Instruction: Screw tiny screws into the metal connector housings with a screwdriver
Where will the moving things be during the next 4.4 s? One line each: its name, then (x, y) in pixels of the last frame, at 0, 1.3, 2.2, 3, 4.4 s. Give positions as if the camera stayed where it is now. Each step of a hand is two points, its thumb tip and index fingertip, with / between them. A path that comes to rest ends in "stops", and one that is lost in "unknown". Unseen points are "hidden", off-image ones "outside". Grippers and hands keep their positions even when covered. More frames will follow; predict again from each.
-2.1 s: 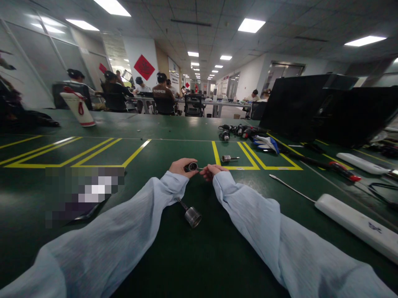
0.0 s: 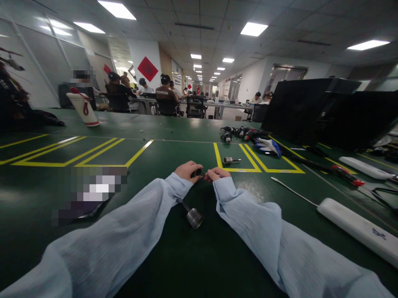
purple-handled screwdriver: (213, 175) (213, 174) (216, 168) (210, 173) (210, 199)
metal connector housing: (197, 173) (196, 172) (189, 164) (204, 171) (259, 182)
left hand: (198, 177)/(203, 169) (200, 175)/(202, 167) (192, 161)/(193, 158) (208, 177)/(210, 162) (198, 175)/(197, 175)
right hand: (207, 170)/(206, 177) (208, 169)/(208, 174) (213, 165)/(210, 167) (203, 181)/(203, 176) (193, 213)/(204, 196)

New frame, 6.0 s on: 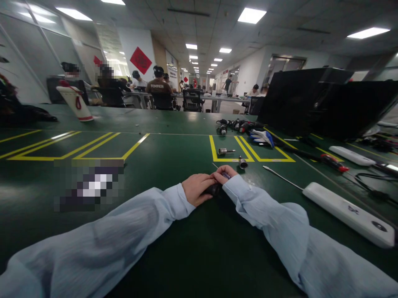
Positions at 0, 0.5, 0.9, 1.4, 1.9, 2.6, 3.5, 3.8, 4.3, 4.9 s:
purple-handled screwdriver: (223, 172) (225, 172) (226, 176) (225, 179) (228, 176) (193, 222) (234, 178) (239, 183) stops
metal connector housing: (213, 189) (203, 182) (202, 183) (198, 183) (195, 181) (185, 168) (188, 172) (194, 178) (198, 184) (216, 193)
left hand: (211, 198)/(216, 183) (202, 187)/(206, 177) (200, 186)/(206, 178) (193, 187)/(203, 183) (189, 185)/(200, 180) (193, 174)/(183, 165) (194, 179)/(189, 167) (199, 184)/(196, 171) (201, 189)/(201, 175) (220, 200)/(218, 183)
right hand: (213, 173)/(217, 175) (218, 169)/(217, 172) (219, 169)/(220, 178) (223, 167)/(226, 183) (220, 170)/(222, 180) (188, 252)/(185, 230) (230, 168)/(224, 177) (228, 166)/(232, 187) (226, 168)/(230, 188) (224, 170)/(228, 190)

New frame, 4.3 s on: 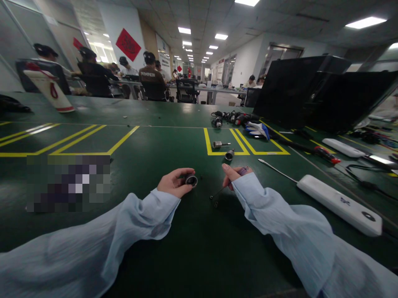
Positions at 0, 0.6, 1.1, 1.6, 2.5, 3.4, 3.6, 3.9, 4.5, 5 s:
purple-handled screwdriver: (233, 180) (232, 180) (234, 179) (233, 180) (236, 180) (229, 184) (229, 187) (229, 190) (236, 185) (234, 175)
metal connector housing: (190, 180) (209, 190) (209, 189) (209, 187) (212, 183) (201, 176) stops
left hand: (193, 187)/(193, 171) (213, 197)/(211, 179) (212, 196)/(210, 180) (213, 194)/(211, 179) (215, 189)/(213, 174) (204, 179)/(202, 168) (202, 180)/(202, 171) stops
right hand: (220, 163)/(224, 185) (217, 165)/(222, 187) (221, 162)/(225, 184) (220, 163)/(224, 184) (222, 165)/(227, 186) (217, 179)/(215, 187) (216, 182)/(214, 190) (214, 186)/(213, 193) (222, 170)/(229, 194) (228, 161)/(227, 176)

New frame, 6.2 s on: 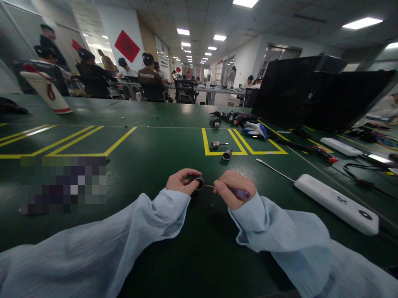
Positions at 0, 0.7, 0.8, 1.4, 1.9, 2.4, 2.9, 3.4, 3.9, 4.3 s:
purple-handled screwdriver: (230, 191) (231, 186) (230, 186) (228, 187) (233, 184) (230, 185) (232, 178) (223, 193) (219, 193) (231, 179)
metal connector housing: (198, 183) (201, 185) (203, 188) (206, 192) (206, 192) (204, 187) (198, 181) (201, 182) (197, 177) (197, 177)
tiny screw: (211, 206) (210, 205) (209, 203) hidden hidden (207, 203) (196, 208) (196, 208) (195, 213) hidden
left hand: (200, 180)/(200, 174) (203, 188)/(203, 175) (204, 191)/(205, 178) (208, 195)/(208, 182) (208, 196)/(209, 183) (204, 192)/(204, 177) (200, 186)/(197, 174) (201, 185)/(200, 175) (198, 181)/(196, 170) (198, 180)/(196, 170)
right hand: (216, 183)/(216, 197) (216, 174)/(222, 196) (216, 174)/(221, 196) (213, 177)/(217, 198) (218, 172)/(222, 194) (214, 173)/(220, 194) (224, 163)/(224, 179) (209, 181)/(212, 200) (209, 177)/(212, 195) (221, 168)/(218, 179)

